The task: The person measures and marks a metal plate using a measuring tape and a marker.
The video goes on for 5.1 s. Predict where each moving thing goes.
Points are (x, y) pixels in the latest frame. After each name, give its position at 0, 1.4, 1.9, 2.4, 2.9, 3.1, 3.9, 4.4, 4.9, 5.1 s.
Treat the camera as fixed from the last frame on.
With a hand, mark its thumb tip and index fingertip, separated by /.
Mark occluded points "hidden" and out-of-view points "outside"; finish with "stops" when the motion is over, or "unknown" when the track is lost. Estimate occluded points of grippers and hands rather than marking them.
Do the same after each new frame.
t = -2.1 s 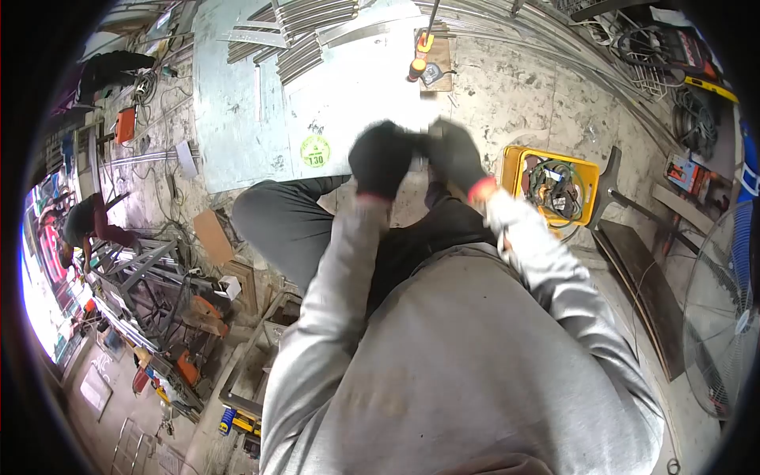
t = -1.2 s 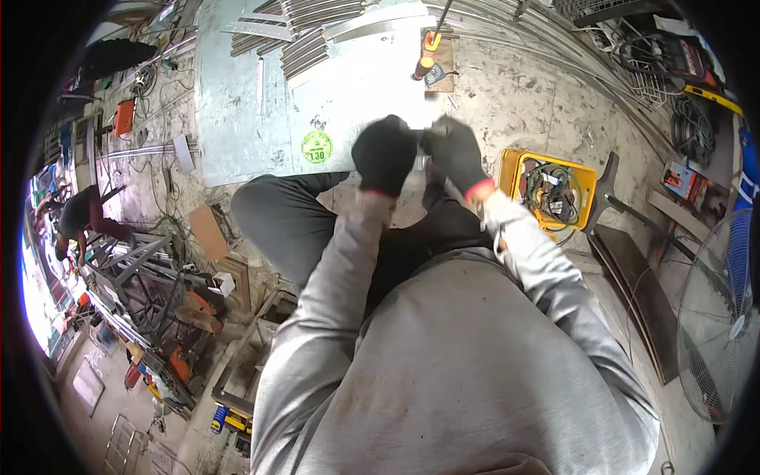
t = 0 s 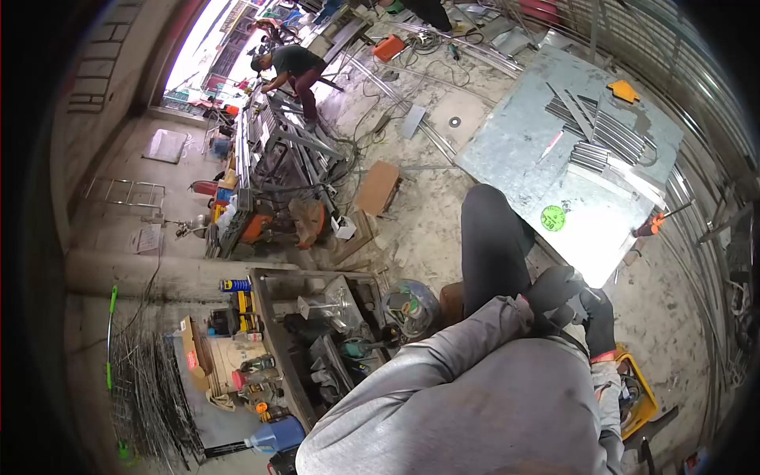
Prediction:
small rectangular metal plate: (578, 302) (583, 302) (581, 303) (601, 296) (594, 297) (592, 297) (601, 283) (596, 292) (590, 300) (590, 299)
left hand: (581, 284)/(576, 287) (584, 284)/(580, 286) (559, 202)/(573, 214) (581, 271)/(581, 270) (590, 280)/(584, 280) (590, 279)/(583, 276) (603, 276)/(593, 274) (594, 283)/(582, 281) (587, 288)/(579, 283) (589, 287)/(580, 280)
right hand: (591, 292)/(583, 292) (593, 291)/(587, 300) (591, 291)/(586, 298) (604, 304)/(605, 290) (600, 293)/(598, 292) (598, 293)/(596, 292) (606, 283)/(604, 289) (596, 288)/(597, 292) (597, 295)/(595, 298) (596, 294)/(595, 297)

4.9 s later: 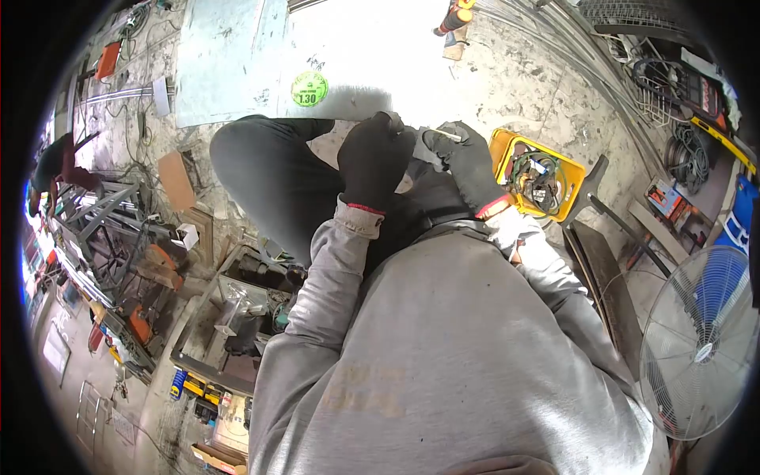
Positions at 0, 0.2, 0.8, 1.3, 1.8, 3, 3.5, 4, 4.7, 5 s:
small rectangular metal plate: (423, 145) (424, 143) (435, 102) (432, 88) (428, 147) (427, 143) (422, 138) (429, 124) (433, 80) (420, 146)
left hand: (409, 134)/(394, 135) (411, 130)/(394, 129) (427, 86)/(412, 84) (428, 78)/(413, 77) (415, 138)/(403, 139) (412, 134)/(402, 136) (416, 121)/(396, 126) (420, 119)/(405, 122) (432, 72)/(412, 72) (402, 146)/(393, 150)
right hand: (429, 134)/(430, 137) (427, 133)/(429, 136) (438, 95)/(440, 99) (436, 83)/(441, 85) (434, 140)/(432, 136) (425, 140)/(428, 143) (427, 125)/(429, 127) (427, 123)/(429, 125) (436, 77)/(441, 79) (428, 143)/(431, 147)

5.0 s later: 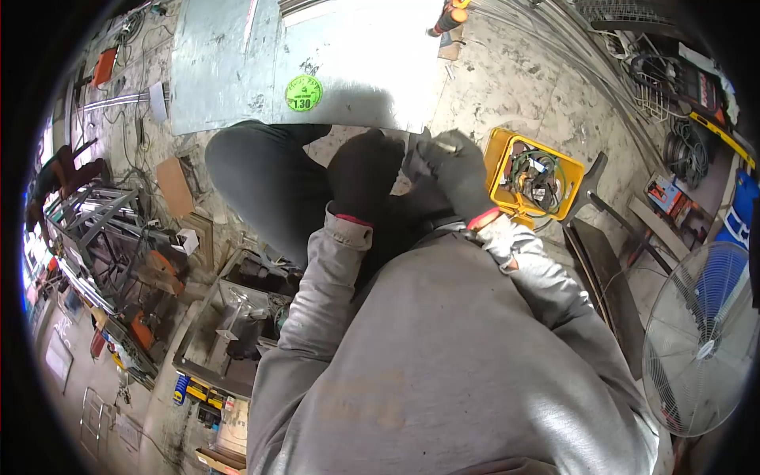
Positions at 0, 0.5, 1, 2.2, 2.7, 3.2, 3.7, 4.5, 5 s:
small rectangular metal plate: (417, 150) (421, 136) (437, 48) (421, 145) (428, 91) (420, 136) (430, 71) (416, 141) (423, 101)
left hand: (398, 150)/(390, 154) (412, 127)/(398, 131) (425, 34)/(413, 33) (415, 147)/(424, 163) (427, 96)/(418, 114) (427, 133)/(417, 148) (417, 92)/(418, 87) (420, 140)/(408, 152) (421, 110)/(410, 120)
right hand: (424, 146)/(428, 150) (425, 132)/(429, 134) (439, 42)/(440, 44) (424, 127)/(428, 131) (430, 81)/(436, 87) (426, 117)/(436, 128) (427, 70)/(439, 79) (423, 120)/(428, 134) (423, 93)/(433, 103)

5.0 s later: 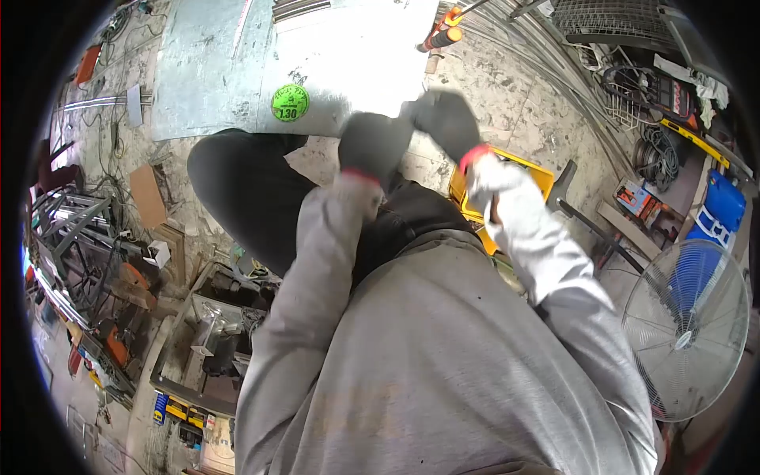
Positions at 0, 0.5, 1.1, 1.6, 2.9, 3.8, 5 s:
small rectangular metal plate: (406, 115) (416, 68) (426, 158) (404, 153) (414, 144) (398, 136) (411, 106)
left hand: (404, 124)/(392, 133) (410, 75)/(399, 89) (411, 175)/(404, 184) (383, 144)/(406, 149) (392, 154)/(386, 169) (393, 140)/(379, 134) (406, 96)/(391, 100)
right hand: (407, 107)/(416, 117) (411, 68)/(421, 71) (432, 158)/(423, 153) (431, 160)/(420, 151) (446, 129)/(423, 146) (405, 138)/(411, 146) (410, 105)/(416, 115)

